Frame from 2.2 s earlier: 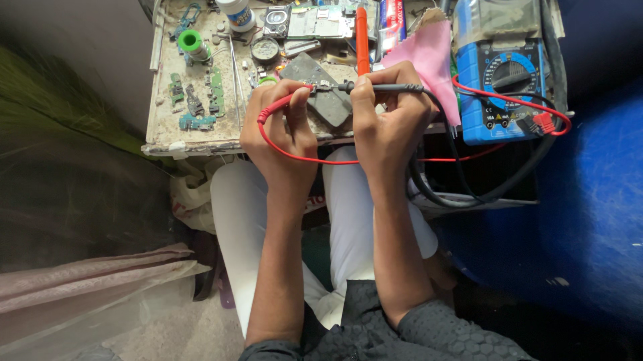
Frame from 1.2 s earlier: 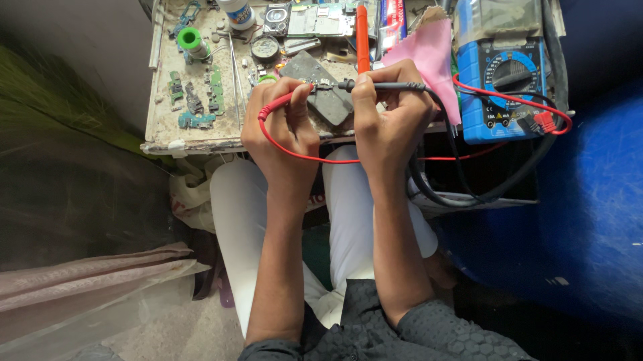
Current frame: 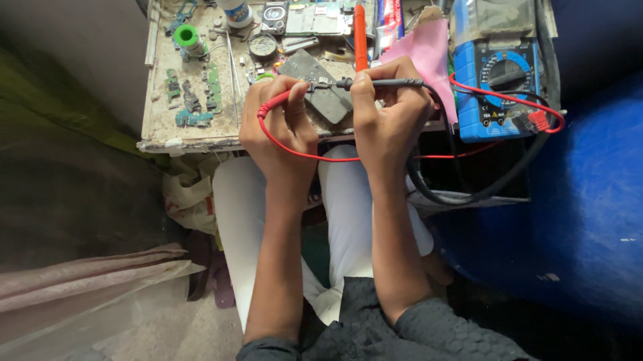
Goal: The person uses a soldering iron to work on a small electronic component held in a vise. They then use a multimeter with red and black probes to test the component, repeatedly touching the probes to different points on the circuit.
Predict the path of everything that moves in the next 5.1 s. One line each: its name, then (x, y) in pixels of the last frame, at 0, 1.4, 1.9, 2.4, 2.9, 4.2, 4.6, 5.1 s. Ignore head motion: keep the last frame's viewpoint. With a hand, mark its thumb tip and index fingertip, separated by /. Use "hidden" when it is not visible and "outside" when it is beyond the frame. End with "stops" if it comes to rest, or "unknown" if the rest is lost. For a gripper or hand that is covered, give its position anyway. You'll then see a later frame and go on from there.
black multimeter probe: (381, 82) (364, 84) (366, 83) (365, 84) (364, 84) (366, 84) stops
right hand: (364, 73)/(368, 81) (343, 76)/(351, 80) (346, 75)/(352, 81) (345, 76)/(351, 80) (345, 75)/(351, 80) (345, 74)/(350, 80) (345, 76)/(351, 81) (347, 70)/(353, 77)

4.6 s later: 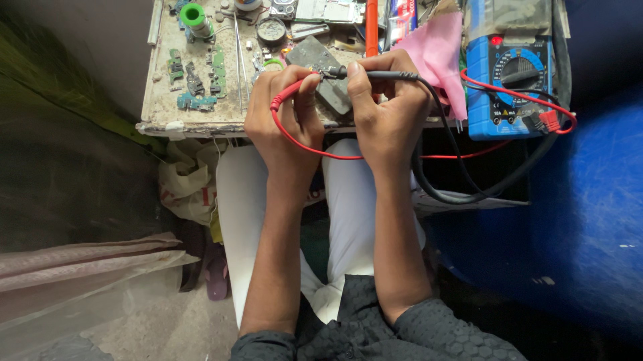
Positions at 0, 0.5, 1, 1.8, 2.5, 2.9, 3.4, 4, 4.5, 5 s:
red multimeter probe: (290, 89) (292, 83) (292, 83) (292, 85) (292, 84) (293, 84) (296, 80) (300, 68) (303, 74) (307, 70)
black multimeter probe: (375, 73) (376, 69) (377, 69) (378, 69) (378, 69) (379, 69) (381, 66) (393, 42) (393, 42) (410, 40)
left hand: (313, 73)/(307, 77) (312, 66)/(310, 70) (313, 65)/(311, 71) (314, 65)/(311, 71) (314, 64)/(311, 71) (314, 65)/(311, 70) (315, 65)/(310, 74) (318, 62)/(311, 67) (324, 62)/(314, 73) (324, 61)/(318, 68)
right hand: (355, 64)/(361, 71) (358, 59)/(364, 65) (358, 60)/(364, 66) (358, 60)/(366, 67) (357, 60)/(364, 67) (357, 60)/(365, 67) (360, 57)/(372, 67) (369, 41)/(375, 45) (376, 37)/(380, 44) (381, 37)/(383, 41)

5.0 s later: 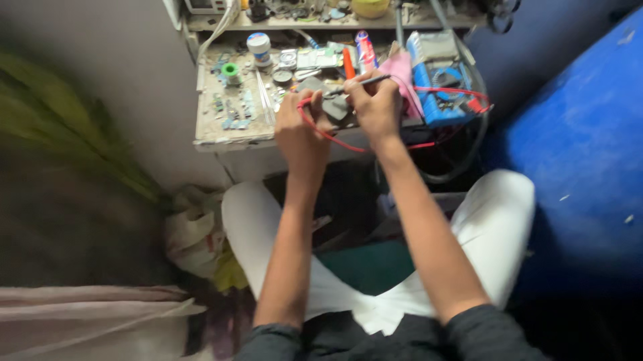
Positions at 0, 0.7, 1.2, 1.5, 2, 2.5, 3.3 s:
red multimeter probe: (306, 100) (300, 107) (313, 111) (307, 114) (348, 96) (424, 176) hidden
black multimeter probe: (366, 82) (359, 93) (366, 92) (372, 91) (387, 107) (450, 199) hidden
left hand: (316, 93)/(313, 99) (315, 101)/(310, 101) (326, 99)/(322, 104) (317, 101)/(315, 100) (362, 118)/(357, 95) (419, 189)/(425, 175) (375, 207)/(370, 193)
right hand: (348, 82)/(349, 86) (347, 89)/(351, 93) (354, 90)/(356, 94) (356, 88)/(359, 89) (377, 121)/(376, 98) (425, 201)/(422, 191) (399, 217)/(400, 214)

